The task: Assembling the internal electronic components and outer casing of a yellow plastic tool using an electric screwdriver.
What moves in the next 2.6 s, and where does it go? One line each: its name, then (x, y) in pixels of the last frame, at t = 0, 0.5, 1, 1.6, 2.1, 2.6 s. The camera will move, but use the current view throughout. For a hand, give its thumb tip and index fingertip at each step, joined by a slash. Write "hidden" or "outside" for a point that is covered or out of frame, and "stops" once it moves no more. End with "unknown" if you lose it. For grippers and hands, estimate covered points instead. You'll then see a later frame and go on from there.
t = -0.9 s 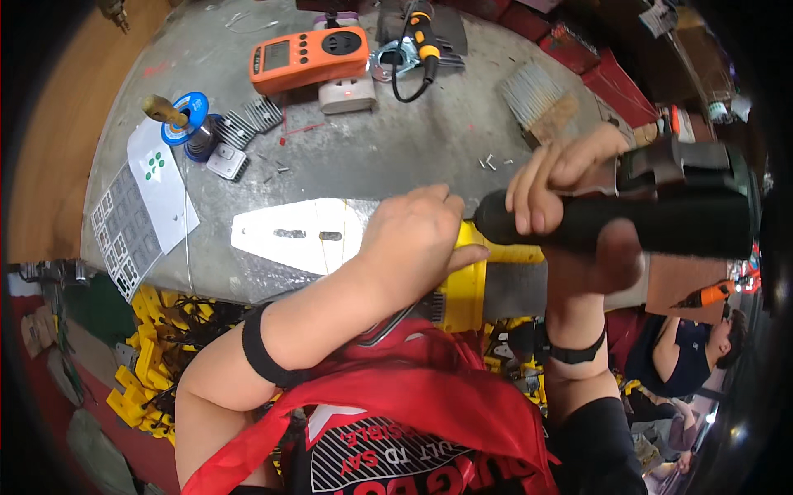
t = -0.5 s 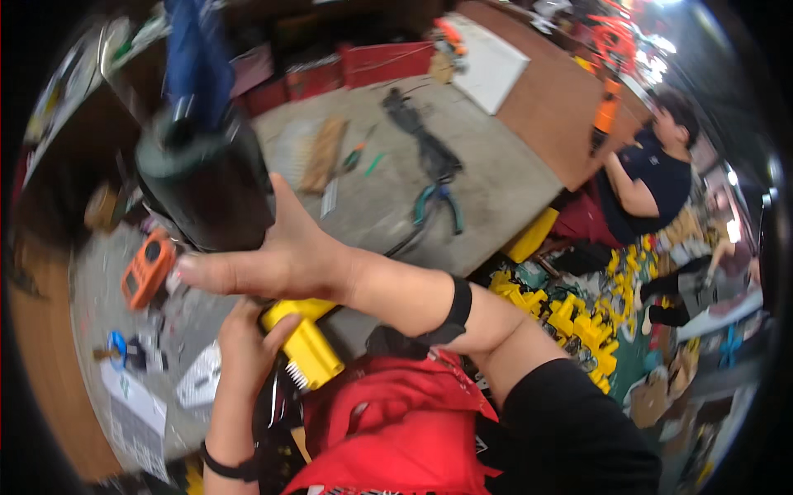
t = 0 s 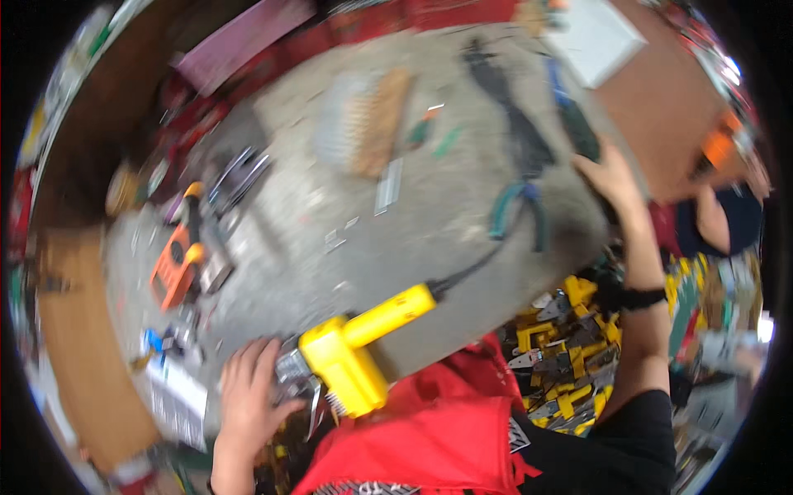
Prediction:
dark green electric screwdriver: (582, 139) (556, 137) (571, 142) (409, 127) (395, 165) (402, 168)
yellow plastic tool with metal plate: (335, 355) (347, 352) (346, 347) (353, 322) stops
left hand: (299, 404)/(275, 344) (309, 391)/(291, 341) (321, 392)/(293, 334) (344, 365)/(300, 332) (350, 361)/(304, 336) (352, 363)/(307, 338)
right hand: (580, 160)/(592, 133) (524, 169)/(530, 146) (577, 170)/(584, 137) (406, 80)/(387, 93) (390, 115)/(376, 141) (401, 115)/(383, 136)

